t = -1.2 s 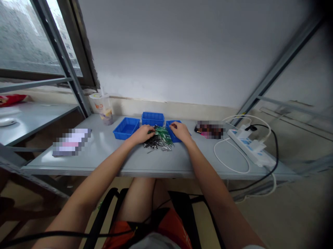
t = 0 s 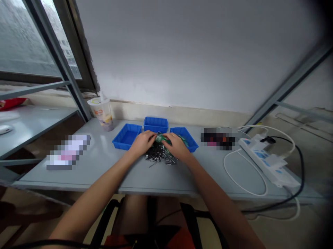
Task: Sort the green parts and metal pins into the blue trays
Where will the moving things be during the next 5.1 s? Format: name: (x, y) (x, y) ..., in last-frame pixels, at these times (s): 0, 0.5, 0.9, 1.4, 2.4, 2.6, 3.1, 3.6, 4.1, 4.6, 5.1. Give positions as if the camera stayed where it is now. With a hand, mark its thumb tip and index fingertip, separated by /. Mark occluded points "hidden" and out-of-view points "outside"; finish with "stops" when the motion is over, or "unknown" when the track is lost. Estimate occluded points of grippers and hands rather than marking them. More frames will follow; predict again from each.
left hand: (156, 136)/(157, 137) (158, 131)/(158, 128) (154, 136)/(153, 136) (154, 138)/(153, 139) (156, 143)/(158, 130) (156, 143)/(158, 132) (155, 141)/(156, 137) (158, 142)/(156, 143) (157, 141)/(155, 142) stops
right hand: (163, 141)/(161, 136) (166, 134)/(165, 135) (162, 136)/(161, 136) (162, 140)/(162, 144) (162, 142)/(161, 134) (162, 142)/(161, 135) (161, 142)/(159, 138) (163, 140)/(160, 136) (164, 140)/(161, 134) stops

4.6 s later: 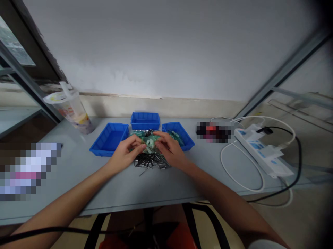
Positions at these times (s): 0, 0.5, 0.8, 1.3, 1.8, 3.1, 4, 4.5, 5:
left hand: (146, 146)/(142, 148) (146, 145)/(142, 148) (146, 146)/(142, 148) (145, 148)/(140, 151) (145, 148)/(142, 144) (148, 150)/(149, 149) (145, 149)/(148, 148) (147, 149)/(148, 143) (146, 147)/(149, 142)
right hand: (157, 143)/(152, 134) (157, 143)/(152, 134) (156, 143)/(152, 134) (156, 144)/(152, 135) (155, 144)/(151, 135) (147, 154)/(147, 142) (152, 149)/(149, 141) (154, 147)/(150, 141) (155, 145)/(154, 143)

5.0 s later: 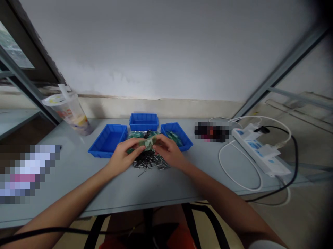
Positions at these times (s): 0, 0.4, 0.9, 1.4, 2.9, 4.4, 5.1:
left hand: (144, 147)/(147, 143) (144, 147)/(142, 149) (143, 147)/(142, 150) (143, 147)/(142, 147) (142, 143)/(143, 141) (145, 142)/(145, 143) (144, 143)/(143, 145)
right hand: (153, 146)/(152, 144) (154, 146)/(151, 143) (152, 146)/(151, 143) (152, 146)/(151, 145) (154, 143)/(152, 141) (148, 145)/(150, 140) (147, 147)/(144, 141)

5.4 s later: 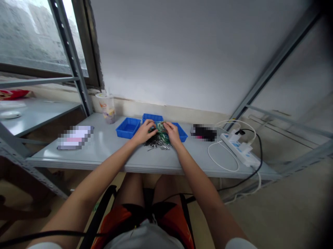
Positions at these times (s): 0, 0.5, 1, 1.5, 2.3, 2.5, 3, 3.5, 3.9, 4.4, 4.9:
small green circuit board: (160, 127) (158, 128) (158, 127) (155, 129) (157, 128) (157, 130) (174, 128) hidden hidden hidden hidden
small green circuit board: hidden hidden hidden hidden hidden hidden hidden hidden (147, 129) (157, 128) (158, 127)
left hand: (158, 131)/(157, 129) (156, 128)/(154, 132) (155, 127)/(156, 128) (155, 131)/(158, 128) (156, 129)/(155, 131) (155, 129)/(156, 130) (152, 135)/(149, 135) (148, 138)/(151, 134) (146, 129)/(148, 128) (152, 128)/(157, 125) (155, 128)/(155, 121)
right hand: (164, 125)/(161, 124) (162, 126)/(159, 125) (159, 128)/(158, 127) (159, 131)/(158, 127) (159, 130)/(158, 129) (158, 130)/(157, 129) (172, 124)/(173, 123) (167, 125)/(166, 125) (165, 126)/(163, 127) (158, 131)/(158, 127) (159, 129)/(161, 132)

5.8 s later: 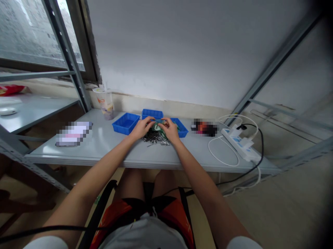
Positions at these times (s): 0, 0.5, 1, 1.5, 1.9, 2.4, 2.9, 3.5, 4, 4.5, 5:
right hand: (159, 124)/(160, 120) (162, 122)/(164, 116) (157, 125)/(156, 121) (159, 124)/(158, 119) (159, 124)/(160, 120) (158, 124)/(157, 122) (159, 124)/(157, 122) (158, 124)/(158, 127) (159, 123)/(160, 130) (160, 123)/(162, 124) (156, 126)/(156, 122)

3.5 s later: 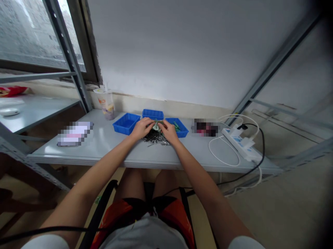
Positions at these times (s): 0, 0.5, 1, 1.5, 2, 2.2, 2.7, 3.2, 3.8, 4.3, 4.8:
left hand: (155, 124)/(156, 124) (154, 123)/(156, 123) (154, 123)/(156, 121) (154, 124)/(157, 123) (159, 127)/(162, 124) (155, 123)/(156, 117) (156, 126)/(156, 120) (155, 124)/(155, 120) (156, 124)/(155, 122) (156, 123)/(154, 125) (156, 126)/(156, 118)
right hand: (159, 124)/(158, 127) (159, 123)/(160, 130) (160, 123)/(162, 124) (156, 126)/(157, 122) (158, 127)/(157, 122) (160, 124)/(158, 122) (161, 123)/(159, 122) (159, 124)/(159, 119) stops

